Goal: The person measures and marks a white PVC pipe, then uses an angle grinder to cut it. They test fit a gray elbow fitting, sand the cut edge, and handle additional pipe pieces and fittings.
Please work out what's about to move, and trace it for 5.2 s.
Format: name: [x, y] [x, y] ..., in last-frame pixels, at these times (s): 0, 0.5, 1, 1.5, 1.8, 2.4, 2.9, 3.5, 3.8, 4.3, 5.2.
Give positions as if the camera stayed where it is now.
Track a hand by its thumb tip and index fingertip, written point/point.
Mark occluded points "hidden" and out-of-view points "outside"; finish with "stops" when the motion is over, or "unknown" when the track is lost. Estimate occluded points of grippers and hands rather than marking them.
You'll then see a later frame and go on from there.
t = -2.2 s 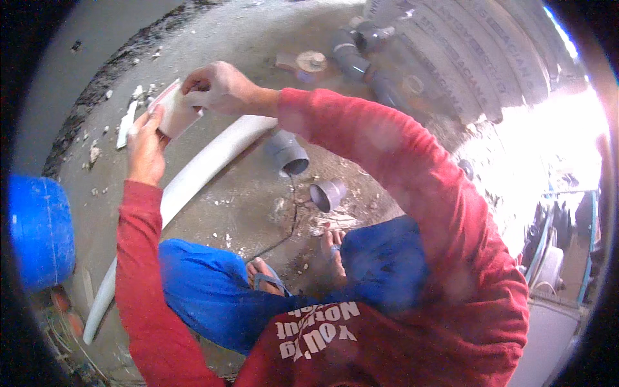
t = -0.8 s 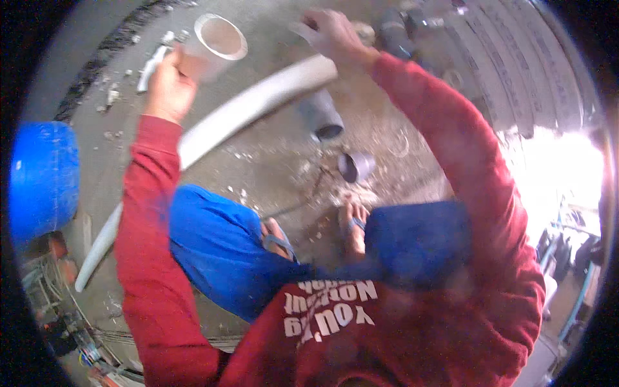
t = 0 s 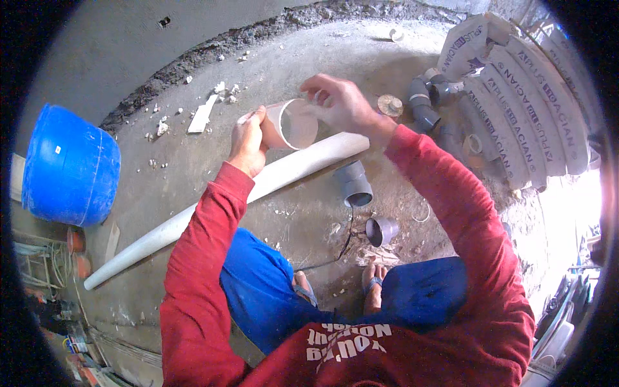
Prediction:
short white PVC pipe piece: [289, 125] [282, 120] [264, 116] [268, 112] [289, 105] [254, 101] [254, 101] [316, 153] [322, 140] [296, 124] [260, 141]
left hand: [259, 107]/[269, 110] [249, 104]/[264, 109] [237, 104]/[253, 110] [249, 101]/[258, 108] [264, 96]/[268, 101] [238, 102]/[243, 107] [229, 94]/[237, 102] [295, 141]/[295, 149] [307, 134]/[312, 136] [287, 121]/[286, 121] [248, 136]/[246, 132]
right hand: [308, 99]/[311, 94] [291, 104]/[295, 111] [297, 105]/[299, 102] [303, 97]/[307, 98] [304, 81]/[297, 95] [290, 86]/[298, 97] [313, 58]/[311, 73] [329, 173]/[331, 168] [333, 168]/[335, 162] [353, 132]/[355, 130] [351, 94]/[355, 87]

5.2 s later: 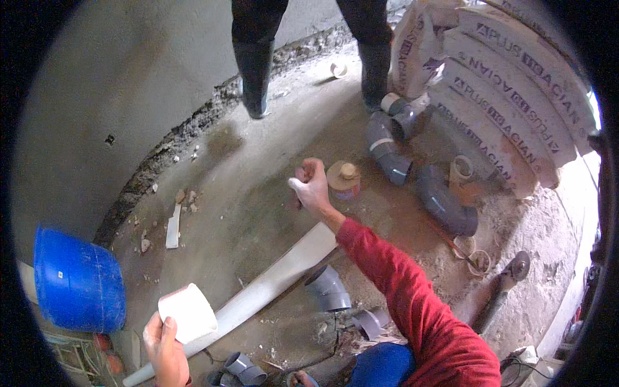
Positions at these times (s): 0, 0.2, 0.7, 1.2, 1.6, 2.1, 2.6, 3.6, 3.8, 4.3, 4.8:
short white PVC pipe piece: [188, 313] [216, 299] [254, 308] [191, 281] [189, 273] [207, 264] [181, 275] [157, 274] [172, 270] [171, 273] [180, 291]
reddish-brown sandpaper sheet: [300, 184] [292, 252] [250, 277] [193, 308] [214, 289] [173, 283] [185, 261] [203, 289] [173, 279] [145, 259] [142, 271]
left hand: [171, 319]/[175, 304] [200, 298]/[207, 290] [231, 296]/[243, 293] [177, 279]/[185, 269] [172, 276]/[179, 266] [187, 260]/[201, 254] [156, 270]/[180, 268] [131, 279]/[145, 269] [145, 272]/[161, 265] [171, 280]/[177, 275] [153, 283]/[168, 274]
right hand: [294, 181]/[297, 171] [283, 233]/[280, 221] [248, 284]/[236, 254] [194, 289]/[182, 260] [215, 294]/[206, 270] [203, 290]/[177, 272] [201, 269]/[179, 238] [237, 301]/[204, 276] [214, 290]/[191, 264] [166, 276]/[159, 240] [185, 271]/[163, 252]

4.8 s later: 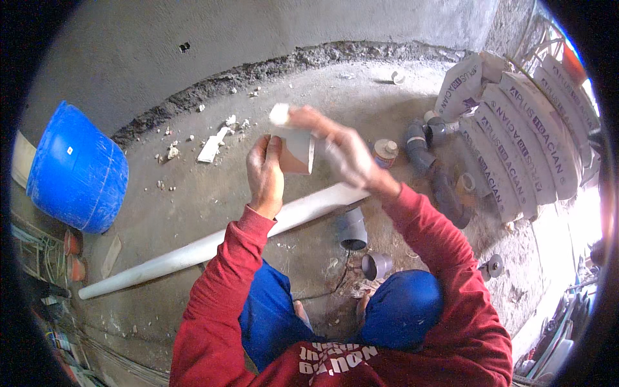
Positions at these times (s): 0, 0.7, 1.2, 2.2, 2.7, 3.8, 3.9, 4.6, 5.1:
short white PVC pipe piece: [293, 151] [285, 138] [311, 142] [301, 144] [314, 155] [293, 149] [295, 149] [302, 162] [344, 176]
reddish-brown sandpaper sheet: [286, 117] [319, 159] [338, 119] [331, 137] [352, 118] [337, 127] [316, 153] [404, 213] [410, 214]
left hand: [276, 134]/[285, 137] [264, 134]/[272, 137] [304, 154]/[297, 153] [319, 167]/[283, 125] [313, 176]/[301, 133] [251, 132]/[288, 142] [250, 130]/[282, 140] [281, 151]/[292, 158] [328, 160]/[338, 171]
right hand: [321, 133]/[305, 115] [326, 140]/[309, 140] [347, 119]/[337, 113] [319, 152]/[315, 140] [358, 110]/[345, 121] [344, 164]/[328, 131] [336, 182]/[317, 149] [401, 206]/[403, 193] [356, 178]/[367, 156]

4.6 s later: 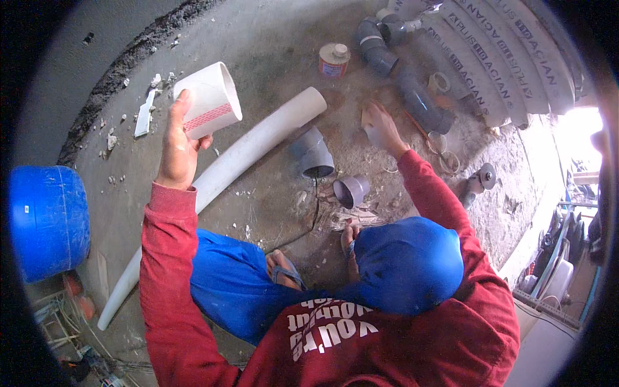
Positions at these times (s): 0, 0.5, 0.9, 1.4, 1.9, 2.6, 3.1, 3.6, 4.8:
short white PVC pipe piece: [208, 100] [274, 97] [293, 90] [302, 88] [312, 103] [328, 116] [364, 147] hidden hidden
left hand: [180, 97]/[202, 98] [248, 84]/[268, 93] [258, 73]/[289, 95] [265, 68]/[301, 89] [277, 69]/[309, 92] [297, 101]/[311, 124] [236, 71]/[274, 78] unknown
right hand: [366, 116]/[365, 101] [288, 96]/[300, 64] [309, 107]/[307, 106] [307, 123]/[311, 108] [325, 83]/[326, 79] [340, 108]/[338, 99] [377, 99]/[376, 86] [152, 160]/[178, 147] unknown

